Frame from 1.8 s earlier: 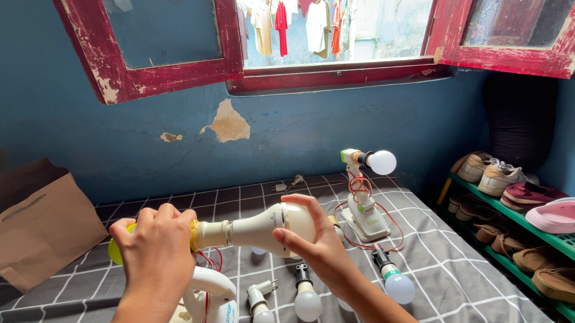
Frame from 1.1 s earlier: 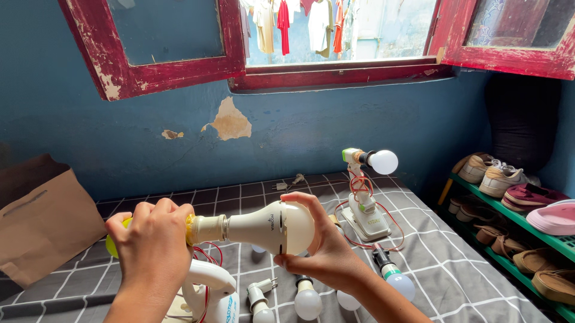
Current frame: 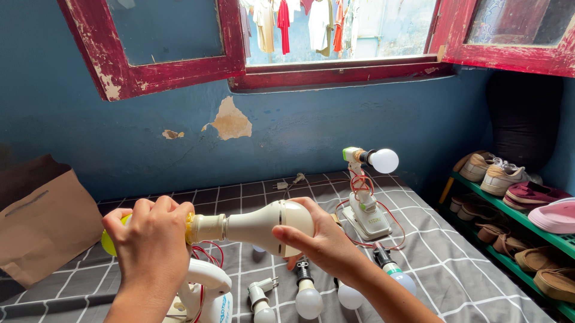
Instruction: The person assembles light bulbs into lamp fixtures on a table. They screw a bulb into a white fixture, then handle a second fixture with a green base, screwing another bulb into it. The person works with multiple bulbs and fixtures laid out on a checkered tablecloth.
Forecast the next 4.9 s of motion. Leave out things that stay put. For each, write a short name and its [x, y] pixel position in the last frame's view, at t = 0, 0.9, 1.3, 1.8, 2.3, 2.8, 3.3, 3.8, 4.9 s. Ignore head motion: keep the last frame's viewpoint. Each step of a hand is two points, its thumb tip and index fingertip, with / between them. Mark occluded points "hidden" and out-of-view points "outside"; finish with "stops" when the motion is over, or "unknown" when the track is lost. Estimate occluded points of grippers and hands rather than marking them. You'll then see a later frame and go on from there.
left hand: [173, 225]/[186, 217] [173, 228]/[186, 221] [171, 234]/[186, 215] [173, 233]/[187, 216] [174, 232]/[187, 218] [175, 238]/[188, 219] [176, 239]/[189, 222] [176, 226]/[189, 216] [176, 233]/[188, 217]
right hand: [277, 230]/[279, 209] [277, 228]/[287, 196] [281, 259]/[278, 198] [274, 244]/[277, 204] [279, 217]/[274, 219] [280, 248]/[282, 205] [281, 254]/[281, 204] [289, 218]/[275, 229] [279, 245]/[282, 217]

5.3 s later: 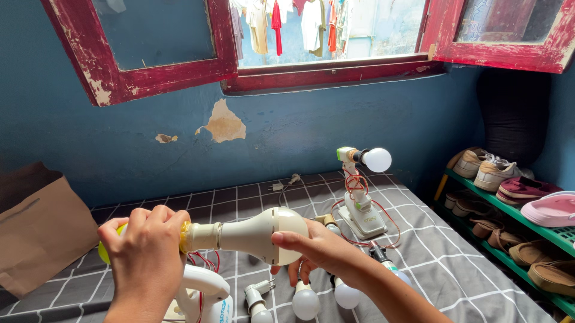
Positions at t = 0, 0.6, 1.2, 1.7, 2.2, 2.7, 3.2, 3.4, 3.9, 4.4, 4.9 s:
white lamp with yellow-green head: [201, 278] [202, 278] [199, 281] [198, 282] [198, 282] [198, 281] [198, 283] [199, 283] [199, 287] stops
left hand: [171, 238]/[183, 224] [169, 239]/[181, 225] [167, 241]/[180, 227] [166, 241]/[178, 230] [166, 241]/[181, 226] [166, 240]/[183, 226] [167, 241]/[185, 224] [169, 237]/[184, 228] [166, 245]/[184, 229] [167, 251]/[183, 230] [170, 245]/[184, 229]
right hand: [274, 235]/[269, 239] [274, 227]/[276, 185] [268, 272]/[264, 206] [268, 254]/[267, 233] [273, 274]/[279, 207] [270, 264]/[276, 222] [274, 241]/[272, 241] [275, 236]/[272, 245] [275, 234]/[269, 244] [265, 282]/[262, 217] [267, 266]/[269, 219]

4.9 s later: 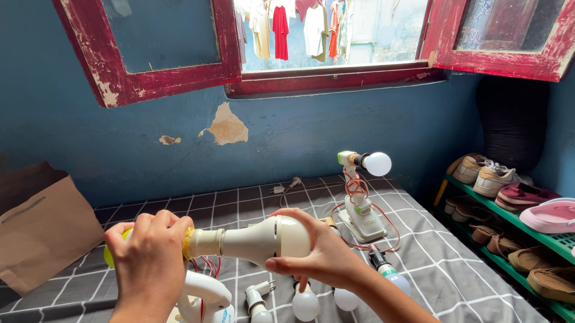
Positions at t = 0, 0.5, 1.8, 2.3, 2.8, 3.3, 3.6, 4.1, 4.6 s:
left hand: [174, 244]/[187, 228] [176, 241]/[190, 227] [183, 239]/[193, 223] [184, 236]/[193, 221] [182, 234]/[192, 224] [182, 232]/[191, 226] [177, 235]/[190, 224] [183, 244]/[192, 224] [183, 235]/[190, 220]
right hand: [270, 265]/[272, 220] [276, 254]/[277, 222] [279, 232]/[278, 245] [282, 227]/[281, 252] [285, 224]/[279, 252] [287, 219]/[277, 254] [277, 228]/[269, 247] [268, 263]/[267, 210] [271, 252]/[269, 213]

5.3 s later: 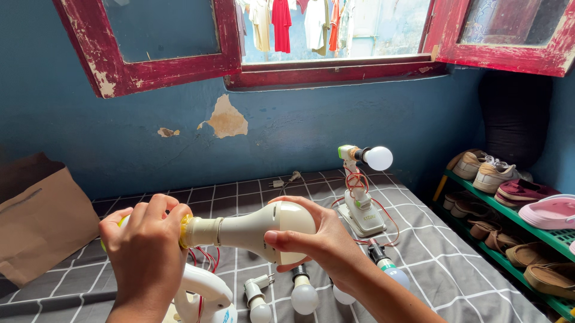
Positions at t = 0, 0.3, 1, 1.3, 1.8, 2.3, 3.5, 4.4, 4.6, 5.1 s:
large cream light bulb: [270, 232] [270, 233] [269, 234] [266, 236] [261, 237] [255, 237] [241, 205] [235, 193] [233, 190] [229, 186]
white lamp with yellow-green head: [203, 281] [203, 281] [204, 278] [203, 274] [197, 273] [193, 273] [186, 226] [197, 200] [201, 197] [207, 192]
red and white power cord: [207, 258] [207, 258] [207, 258] [207, 258] [207, 258] [207, 258] [207, 258] [188, 269] [187, 264] [186, 251]
left hand: [180, 233]/[186, 213] [181, 234]/[185, 215] [183, 237]/[187, 219] [179, 232]/[185, 217] [174, 228]/[179, 219] [170, 230]/[175, 219] [198, 251]/[115, 223] [174, 290]/[161, 302] [169, 279]/[159, 286] [166, 256]/[152, 234]
right hand: [271, 237]/[268, 209] [273, 235]/[268, 210] [265, 238]/[270, 208] [277, 210]/[264, 217] [275, 201]/[259, 223] [265, 205]/[250, 224] [249, 176]/[236, 193] [246, 174]/[240, 183] [244, 170]/[238, 180] [235, 168]/[236, 177]

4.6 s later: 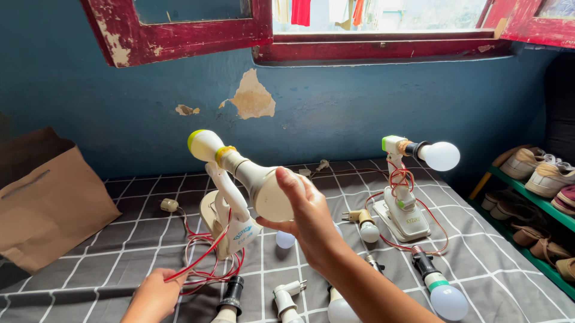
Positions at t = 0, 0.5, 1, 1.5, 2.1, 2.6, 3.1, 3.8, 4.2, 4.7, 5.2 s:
large cream light bulb: [268, 190] [260, 183] [253, 183] [251, 185] [230, 190] [227, 188] [227, 184] [222, 189] stops
white lamp with yellow-green head: [230, 197] [235, 189] [233, 190] [238, 201] [231, 233] [231, 236] [228, 242] [231, 240] [238, 232] [238, 212] [238, 212]
red and white power cord: [206, 261] [207, 252] [206, 246] [198, 227] [150, 235] [153, 242] [154, 243] [170, 240] stops
left hand: [186, 274]/[176, 279] [184, 251]/[169, 227] [185, 232]/[179, 198] [187, 223]/[182, 192] [192, 223]/[190, 188] [200, 232]/[195, 197] [202, 232]/[211, 193] [213, 235]/[205, 198] [227, 231]/[196, 180] [236, 227]/[221, 187] [265, 227]/[256, 203]
right hand: [285, 169]/[272, 177] [270, 164]/[266, 172] [260, 165]/[260, 174] [253, 171]/[259, 176] [233, 173]/[242, 183] [229, 168]/[240, 182] [232, 164]/[247, 188] [218, 171]/[241, 190] [228, 174]/[249, 187] [250, 174]/[261, 185] [265, 203]/[274, 200]

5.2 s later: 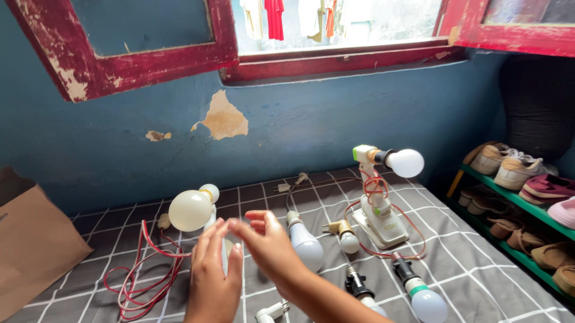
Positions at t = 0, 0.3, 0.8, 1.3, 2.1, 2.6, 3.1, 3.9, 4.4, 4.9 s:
left hand: [237, 247]/[227, 223] [259, 253]/[261, 231] [300, 249]/[300, 229] [343, 243]/[326, 207] [392, 227]/[365, 191] [385, 219]/[360, 181] [378, 205]/[356, 164] [374, 195]/[378, 169] [367, 202]/[367, 172] [360, 205]/[352, 183]
right hand: [234, 223]/[247, 218] [254, 238]/[263, 222] [298, 241]/[304, 223] [343, 235]/[351, 215] [387, 210]/[391, 189] [395, 200]/[406, 173] [387, 187]/[403, 155] [389, 173]/[404, 164] [380, 188]/[410, 160] [391, 195]/[400, 169]

